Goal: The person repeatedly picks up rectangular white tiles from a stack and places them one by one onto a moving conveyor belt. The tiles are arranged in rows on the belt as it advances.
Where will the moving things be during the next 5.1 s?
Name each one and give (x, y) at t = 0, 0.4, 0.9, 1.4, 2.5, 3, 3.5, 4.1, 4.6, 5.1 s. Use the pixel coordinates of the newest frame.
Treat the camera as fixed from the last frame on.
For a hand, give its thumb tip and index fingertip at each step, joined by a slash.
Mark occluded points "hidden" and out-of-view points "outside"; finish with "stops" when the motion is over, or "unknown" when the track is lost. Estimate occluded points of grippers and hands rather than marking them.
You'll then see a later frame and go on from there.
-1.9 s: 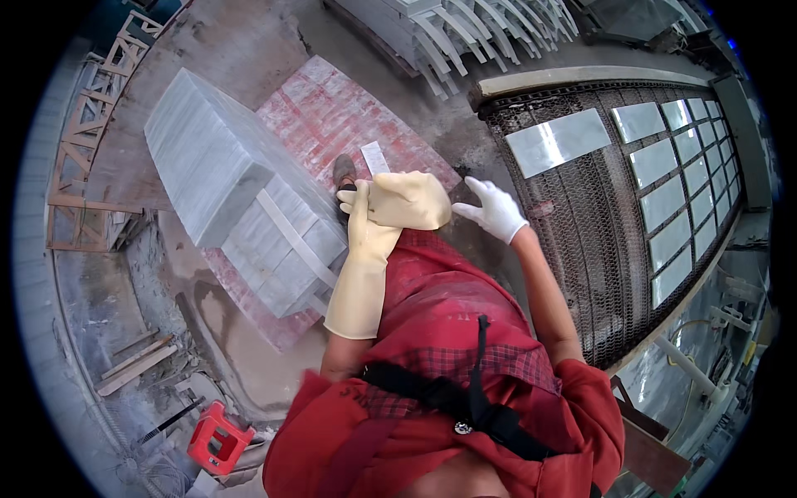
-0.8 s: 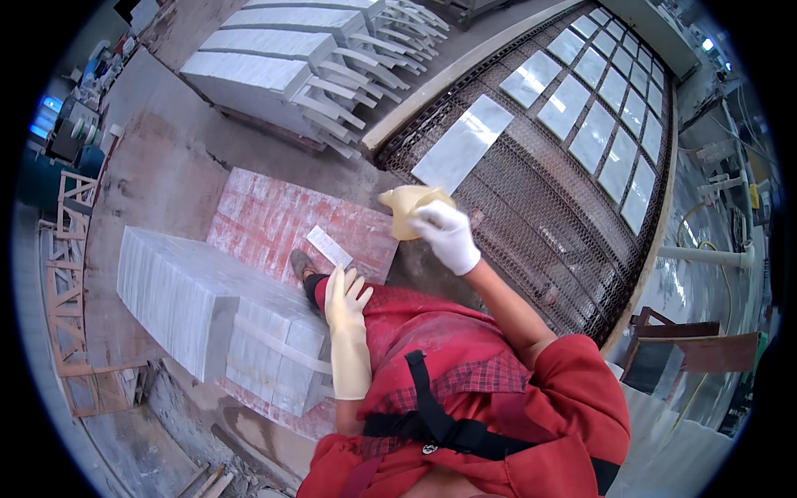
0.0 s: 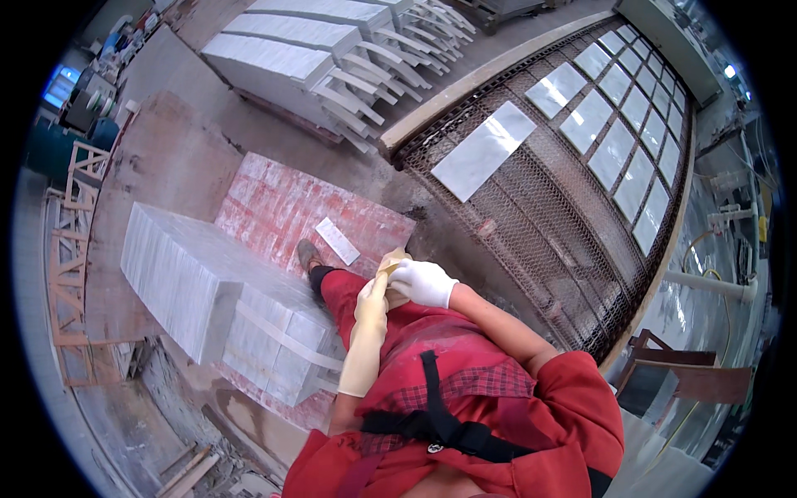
bunch of white marble tiles: (214, 319) (214, 319) (214, 319) (214, 319) (214, 319) (227, 319) (227, 321) (236, 324) (239, 323) (244, 329)
left hand: (380, 272)/(392, 274) (407, 267)/(401, 280) (398, 269)/(390, 289) (419, 288)/(407, 298) (217, 360)/(215, 367) (203, 357)/(211, 357) (211, 362)/(220, 366) stops
right hand: (393, 287)/(391, 283) (391, 272)/(380, 272) (367, 284)/(345, 273) (338, 197)/(322, 173) (242, 272)/(246, 265) (228, 291)/(228, 268) (223, 287)/(222, 263) (233, 293)/(240, 267) (237, 298)/(229, 269) (248, 308)/(221, 298)

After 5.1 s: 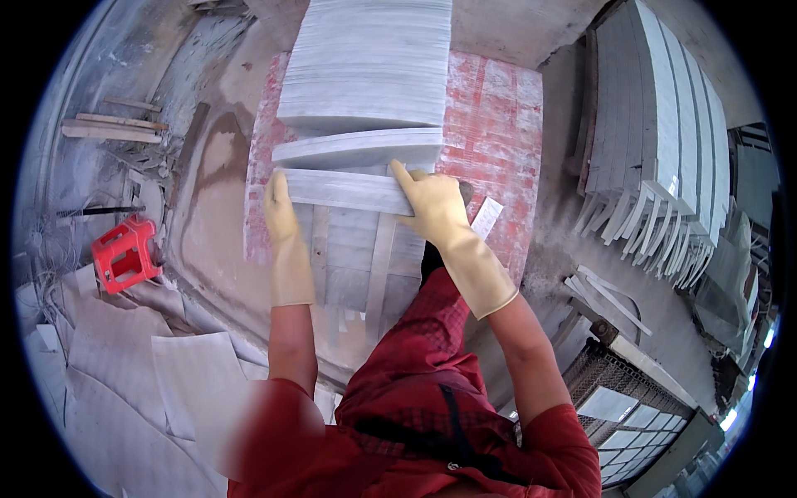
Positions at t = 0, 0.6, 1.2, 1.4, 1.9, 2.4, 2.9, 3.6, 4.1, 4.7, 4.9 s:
bunch of white marble tiles: (352, 192) (349, 186) (342, 181) (340, 195) (347, 216) (337, 199) (337, 199) (347, 228) (371, 280) (501, 402) (507, 407)
left hand: (276, 174)/(281, 170) (277, 171)/(279, 172) (276, 163)/(282, 160) (272, 167)/(279, 163) (279, 222)/(281, 214) (270, 231)/(270, 209) (269, 225)/(267, 206) (268, 233)/(275, 220) (298, 275)/(303, 271) (484, 370)/(478, 369) (497, 376)/(489, 378)
right hand: (402, 218)/(398, 165) (404, 213)/(400, 162) (401, 224)/(405, 180) (392, 249)/(404, 209) (403, 245)/(396, 210) (506, 366)/(528, 354) (510, 377)/(520, 365) (433, 223)/(413, 207) (474, 275)/(451, 274) (594, 438)/(573, 429) (589, 437)/(578, 428)

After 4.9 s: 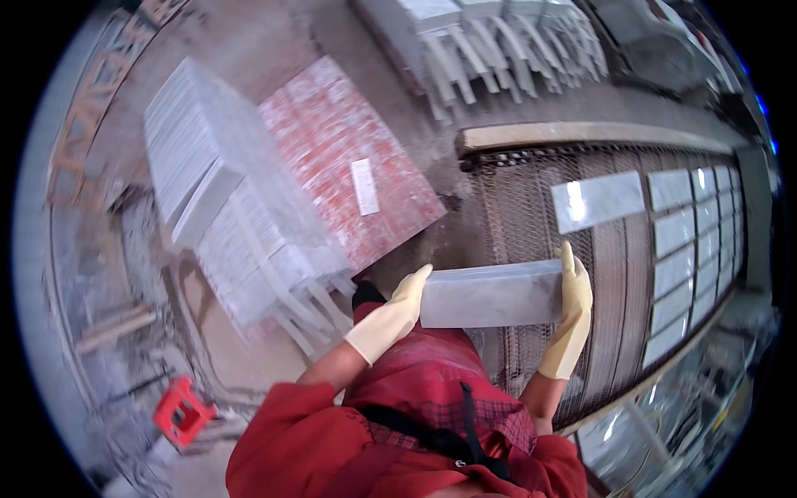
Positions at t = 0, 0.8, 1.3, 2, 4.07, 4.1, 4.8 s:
bunch of white marble tiles: (492, 295) (500, 295) (508, 288) (475, 260) (460, 252) (459, 252) (471, 264)
white marble tile: hidden hidden hidden (530, 314) (621, 248) stops
white marble tile: hidden hidden hidden hidden (506, 303) (506, 305) (608, 290)
left hand: (426, 266)/(433, 277) (439, 273)/(452, 288) (442, 276)/(456, 285) (453, 275)/(452, 270) (431, 289)/(444, 288) (432, 290)/(444, 288) (421, 277)/(450, 283)
right hand: (567, 245)/(561, 251) (574, 237)/(582, 231) (520, 315)/(507, 324) (521, 328)/(513, 324) (480, 323)/(475, 315) (484, 325)/(480, 317) (601, 306)/(596, 302)

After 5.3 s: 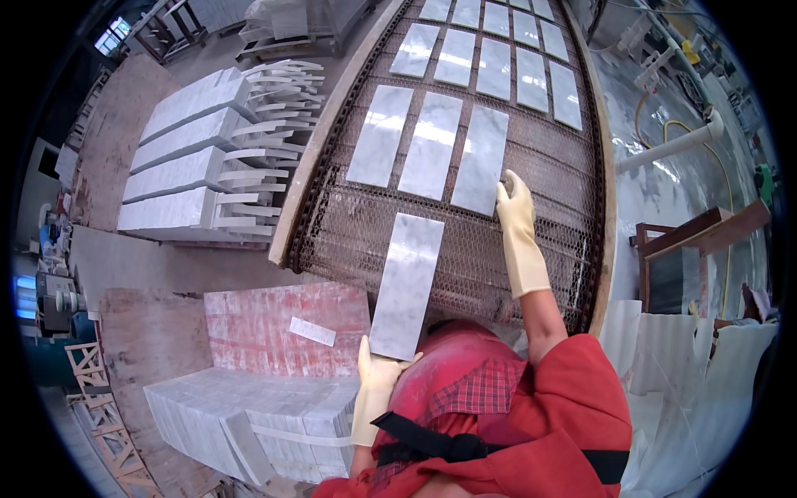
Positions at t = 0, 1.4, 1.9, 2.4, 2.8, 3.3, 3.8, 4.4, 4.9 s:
bunch of white marble tiles: (406, 286) (403, 281) (404, 282) (407, 278) (392, 296) (399, 279) stops
white marble tile: hidden (515, 204) (529, 171) stops
white marble tile: hidden hidden hidden hidden (414, 279) (469, 266) (565, 195) (562, 185) (564, 185)
left hand: (362, 332)/(391, 320) (358, 328)/(380, 318) (373, 337)/(383, 326) (377, 319)/(398, 309) (384, 315)/(401, 308) (380, 326)/(392, 317) (351, 328)/(383, 319) (351, 330)/(375, 319) (351, 324)/(376, 312)
right hand: (498, 187)/(506, 180) (531, 225)/(529, 226) (540, 188)/(540, 193) (457, 291)/(458, 290) (427, 305)/(422, 308) (494, 285)/(492, 283) (575, 216)/(574, 220) (571, 200)/(568, 205) (575, 205)/(585, 200)

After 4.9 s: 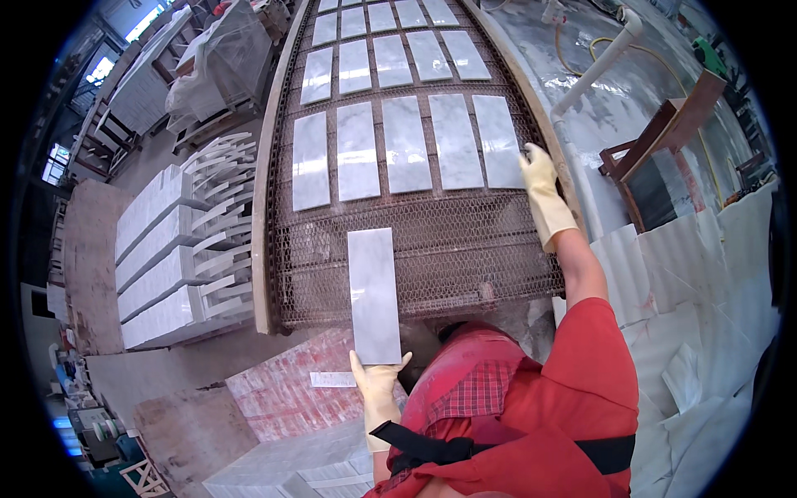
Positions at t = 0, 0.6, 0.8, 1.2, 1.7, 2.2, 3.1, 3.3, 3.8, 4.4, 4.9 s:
bunch of white marble tiles: (374, 296) (374, 295) (374, 295) (375, 294) (378, 294) (379, 313) (378, 314) (382, 310) (355, 335) (318, 293) (319, 293)
white marble tile: hidden hidden hidden hidden hidden hidden hidden hidden (382, 313) (400, 300) (374, 290)
left hand: (350, 353)/(369, 335) (349, 351)/(368, 332) (349, 350)/(368, 331) (348, 349)/(368, 328) (357, 347)/(370, 330) (364, 371)/(375, 356) (372, 366)/(383, 354) (372, 354)/(387, 342) (367, 353)/(361, 339) (326, 333)/(325, 318) (312, 347)/(318, 337)
right hand: (518, 155)/(527, 146) (507, 183)/(507, 163) (510, 178)/(506, 161) (515, 178)/(510, 165) (490, 193)/(501, 170) (489, 175)/(514, 151) (465, 206)/(476, 188) (433, 286)/(430, 277) (399, 316)/(394, 318) (421, 305)/(412, 307) (385, 297)/(382, 298)

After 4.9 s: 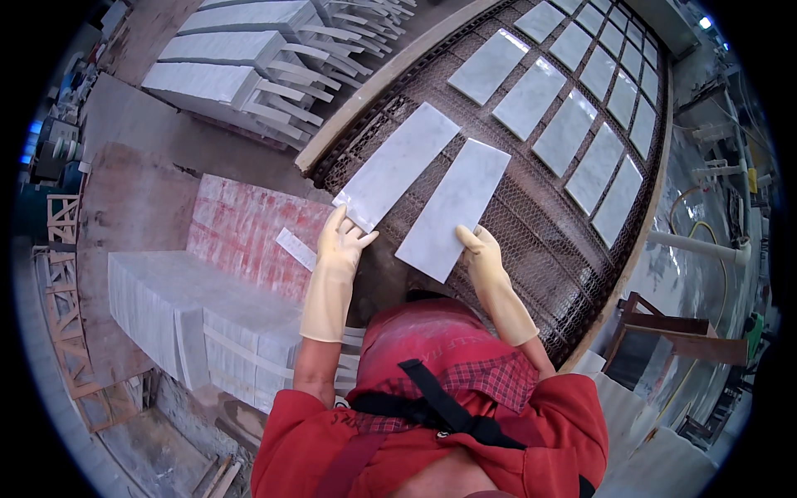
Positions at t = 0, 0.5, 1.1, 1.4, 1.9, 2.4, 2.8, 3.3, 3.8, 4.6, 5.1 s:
bunch of white marble tiles: (191, 349) (191, 349) (191, 349) (191, 349) (191, 345) (200, 345) (219, 343) (302, 319) (427, 304) (477, 285) (469, 285)
left hand: (341, 205)/(349, 202) (369, 254)/(372, 247) (364, 273)/(371, 267) (294, 310)/(286, 304) (194, 346)/(182, 347) (206, 350)/(200, 350) (230, 359)/(224, 357) (303, 339)/(297, 329) (373, 329)/(380, 313) (420, 296)/(442, 294) (430, 309)/(433, 296)
right hand: (460, 224)/(451, 222) (443, 229)/(432, 226) (431, 232)/(421, 215) (351, 277)/(339, 266) (317, 320)/(312, 307) (309, 325)/(308, 315) (315, 328)/(313, 317) (304, 288)/(299, 286) (489, 262)/(477, 255) (522, 247)/(503, 245) (482, 293)/(467, 302)

